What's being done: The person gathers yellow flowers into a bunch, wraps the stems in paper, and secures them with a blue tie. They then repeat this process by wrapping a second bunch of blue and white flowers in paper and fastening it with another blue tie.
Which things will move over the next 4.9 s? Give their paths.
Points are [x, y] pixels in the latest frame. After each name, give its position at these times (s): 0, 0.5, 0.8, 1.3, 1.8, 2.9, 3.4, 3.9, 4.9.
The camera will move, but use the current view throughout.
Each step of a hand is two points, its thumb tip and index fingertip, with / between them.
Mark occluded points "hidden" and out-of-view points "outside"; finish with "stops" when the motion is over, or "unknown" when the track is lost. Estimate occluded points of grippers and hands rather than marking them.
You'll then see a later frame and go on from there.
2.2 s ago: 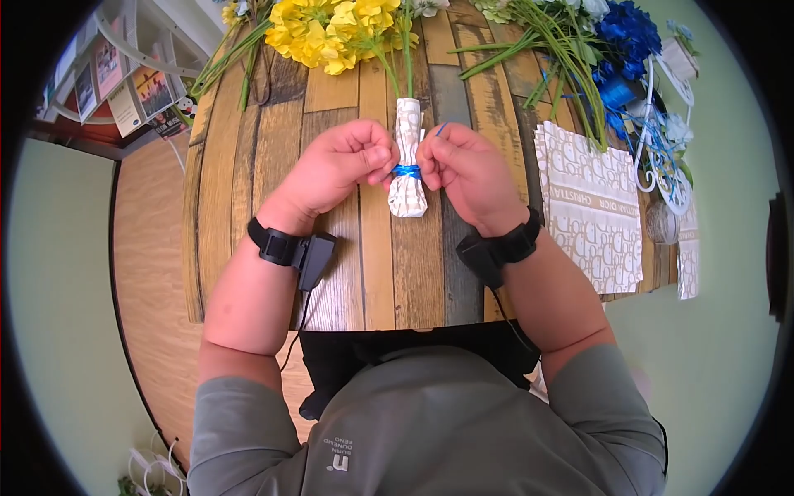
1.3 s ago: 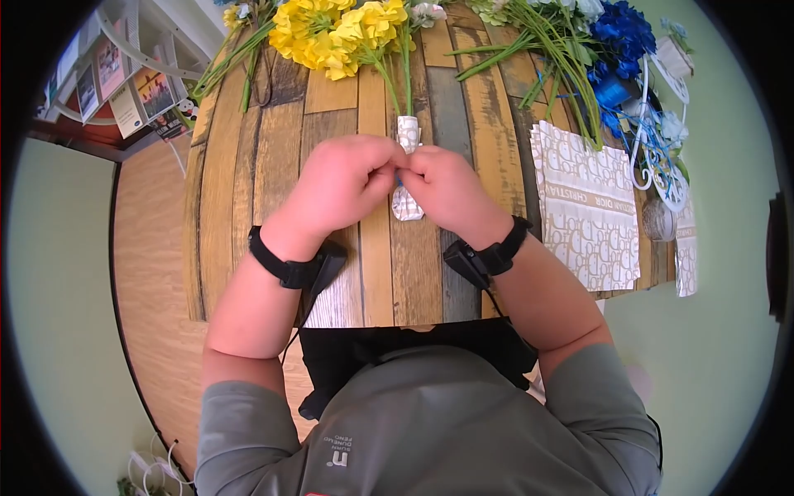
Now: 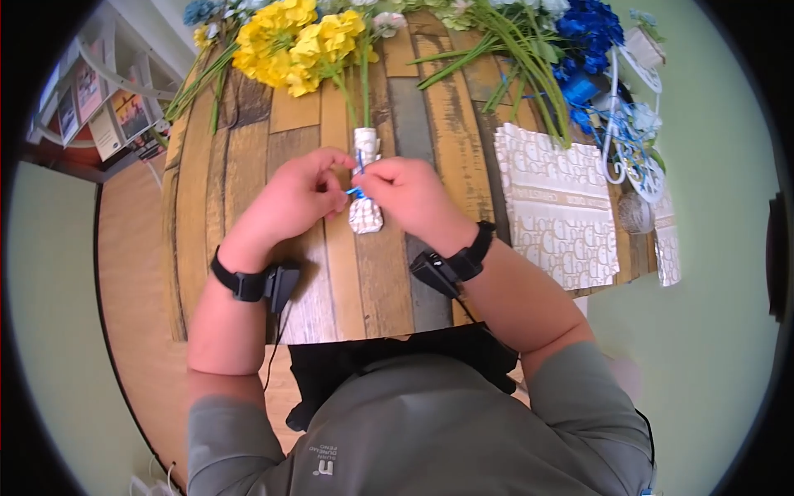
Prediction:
left hand: [341, 199]/[351, 173] [332, 187]/[333, 166] [357, 190]/[357, 170] [354, 190]/[353, 190] [355, 189]/[355, 187] [358, 181]/[357, 186] [357, 182]/[360, 189] [364, 180]/[365, 189] [360, 194]/[359, 188]
right hand: [361, 181]/[362, 187] [359, 182]/[361, 191] [362, 180]/[363, 189] [365, 179]/[362, 188] [367, 185]/[374, 163] [366, 180]/[371, 177] [364, 182]/[356, 174] [376, 178]/[368, 172] [377, 198]/[379, 200]

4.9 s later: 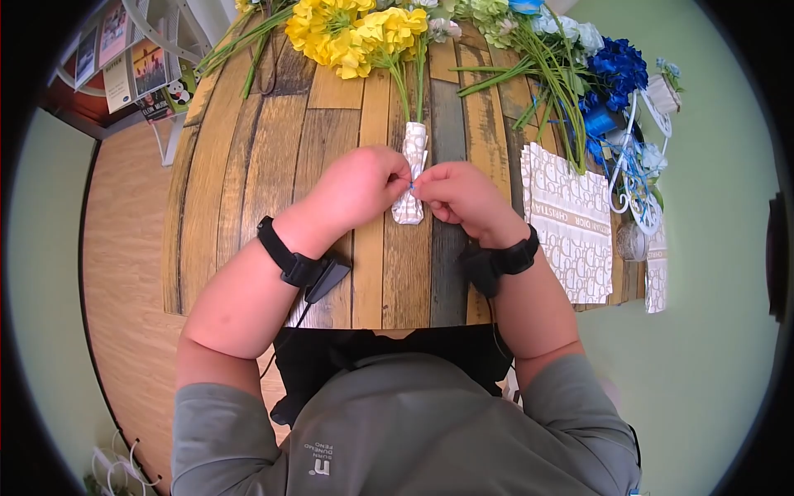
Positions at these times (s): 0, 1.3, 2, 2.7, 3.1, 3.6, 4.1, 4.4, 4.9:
left hand: [400, 184]/[400, 177] [408, 189]/[402, 183] [407, 190]/[403, 187] [410, 192]/[407, 188] [409, 190]/[405, 187] [407, 191]/[403, 188] [402, 194]/[398, 192] [402, 197]/[397, 194] [401, 202]/[398, 195]
right hand: [417, 190]/[417, 192] [422, 181]/[426, 191] [425, 155]/[412, 133] [444, 149]/[435, 122] [427, 158]/[412, 144] [434, 154]/[433, 153] [448, 159]/[444, 155] [452, 157]/[449, 155] [452, 155]/[448, 146]

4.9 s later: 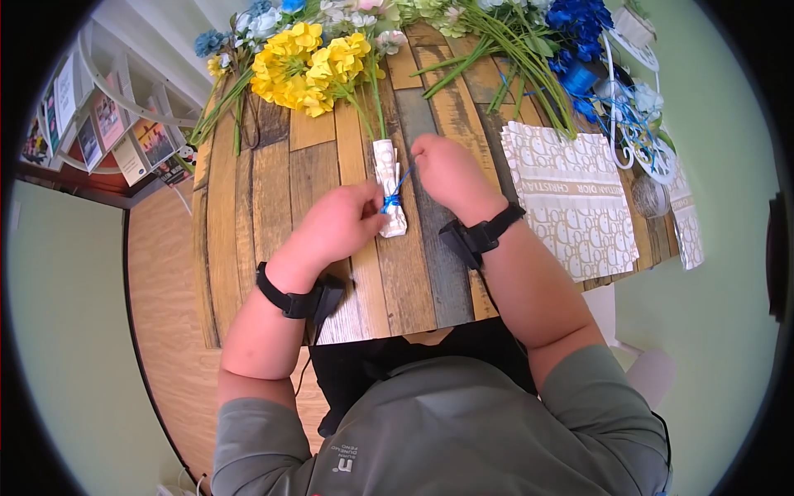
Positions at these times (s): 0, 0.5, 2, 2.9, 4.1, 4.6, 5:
yellow bouquet with paper-wrapped stems: [351, 91] [351, 91] [461, 7] [439, 29] [474, 25] [438, 20] outside
blue ribbon tie: [391, 200] [386, 202] [421, 170] [426, 161] [437, 149] [423, 166] [327, 104]
bunch of blue and white flowers: [251, 64] [251, 64] [251, 64] [292, 28] outside [84, 74] hidden
left hand: [378, 217]/[375, 211] [356, 185]/[354, 188] [355, 182]/[352, 186] [216, 100]/[204, 93] outside/[196, 4] [133, 79]/[136, 105] [58, 153]/[68, 167]
right hand: [423, 158]/[419, 151] [411, 145]/[420, 139] [441, 78]/[440, 83] [436, 80]/[432, 86] [457, 71]/[455, 76] [432, 79]/[433, 84] [330, 13]/[335, 22]

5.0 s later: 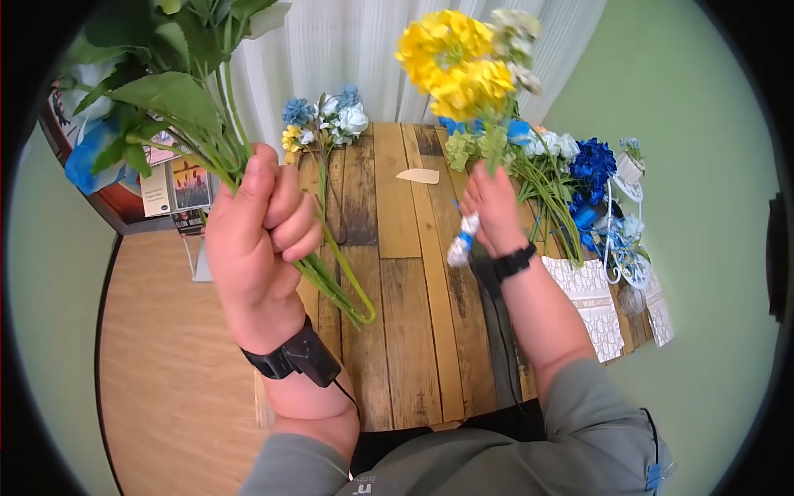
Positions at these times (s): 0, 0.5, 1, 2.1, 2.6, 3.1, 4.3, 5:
yellow bouquet with paper-wrapped stems: [484, 120] [408, 150] [413, 157] stops
blue ribbon tie: [465, 238] [401, 218] stops
bunch of blue and white flowers: [186, 105] [182, 123] [290, 99] [479, 116] [511, 151] [524, 167] [502, 161] [484, 161]
left hand: [252, 151]/[262, 183] [249, 154]/[255, 187] [383, 146]/[382, 183] [494, 198]/[474, 160] [525, 247]/[518, 236] [527, 249]/[525, 248] [546, 266]/[538, 258] [524, 253]/[517, 249]
right hand: [480, 166]/[479, 173] [402, 172]/[400, 181] [474, 270]/[459, 254] [478, 266]/[473, 270] [472, 278]/[471, 283] [469, 272]/[469, 264] [465, 281]/[469, 248] [467, 268]/[464, 247]

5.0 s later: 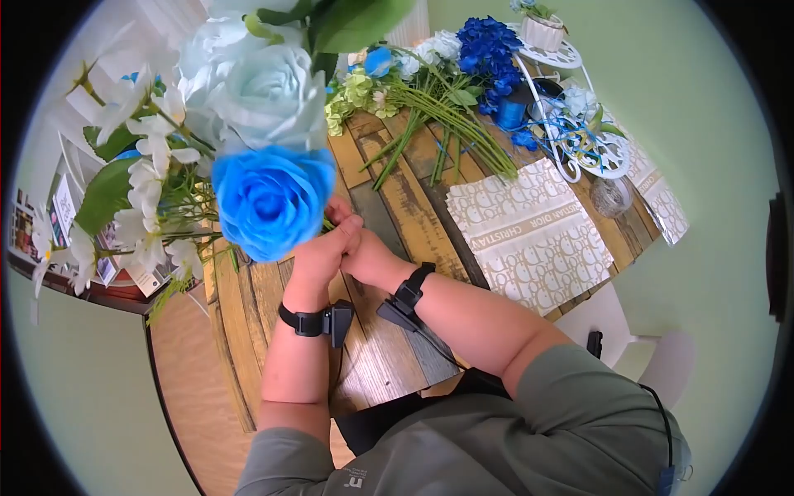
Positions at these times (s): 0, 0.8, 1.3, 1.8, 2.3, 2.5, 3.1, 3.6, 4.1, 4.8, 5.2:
bunch of blue and white flowers: [236, 167] [208, 197] [195, 223] [200, 224] [185, 236] [196, 218] [188, 225] [176, 244] [179, 242] [234, 191] [298, 156]
patterned wrapping paper sheet with tan back: [528, 233] [528, 233] [528, 233] [528, 233] [528, 233] [537, 230] [534, 214] [390, 216] [404, 244] [393, 272] [392, 271]
left hand: [356, 217]/[346, 217] [339, 226]/[339, 237] [300, 231]/[318, 245] [308, 238]/[313, 255] [259, 237]/[274, 252] [274, 234]/[287, 250] [262, 235]/[275, 252] [236, 240]/[250, 253] [231, 242]/[242, 254] [284, 228]/[293, 240] [338, 208]/[341, 219]
right hand: [327, 251]/[318, 230] [331, 270]/[319, 263] [325, 275]/[324, 275] [328, 291]/[321, 280] [462, 233]/[480, 229] [464, 248]/[485, 235] [508, 212]/[516, 209] [314, 228]/[310, 237] [421, 206]/[421, 212] [427, 215]/[432, 219] [431, 217]/[435, 223]

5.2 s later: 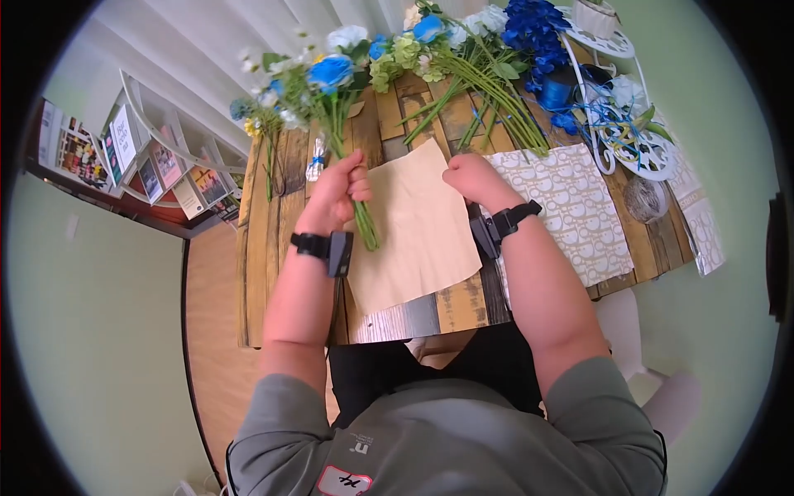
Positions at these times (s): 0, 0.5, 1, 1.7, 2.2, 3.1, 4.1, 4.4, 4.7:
bunch of blue and white flowers: [328, 102] [354, 100] [357, 100] [353, 104] [342, 103] [342, 111] [344, 115] [347, 112] [348, 109]
left hand: [358, 152]/[359, 162] [384, 144]/[383, 153] [387, 143]/[387, 155] [383, 143]/[389, 158] [382, 142]/[385, 157] [378, 144]/[384, 153] [360, 202]/[357, 207] [383, 187]/[381, 187] [390, 182]/[390, 186]
right hand: [448, 176]/[452, 183] [451, 180]/[458, 188] [418, 191]/[429, 196] [399, 186]/[409, 183] [394, 205]/[400, 210] [387, 212]/[393, 220] [389, 216]/[395, 216] [384, 211]/[394, 212] [386, 220]/[392, 221]

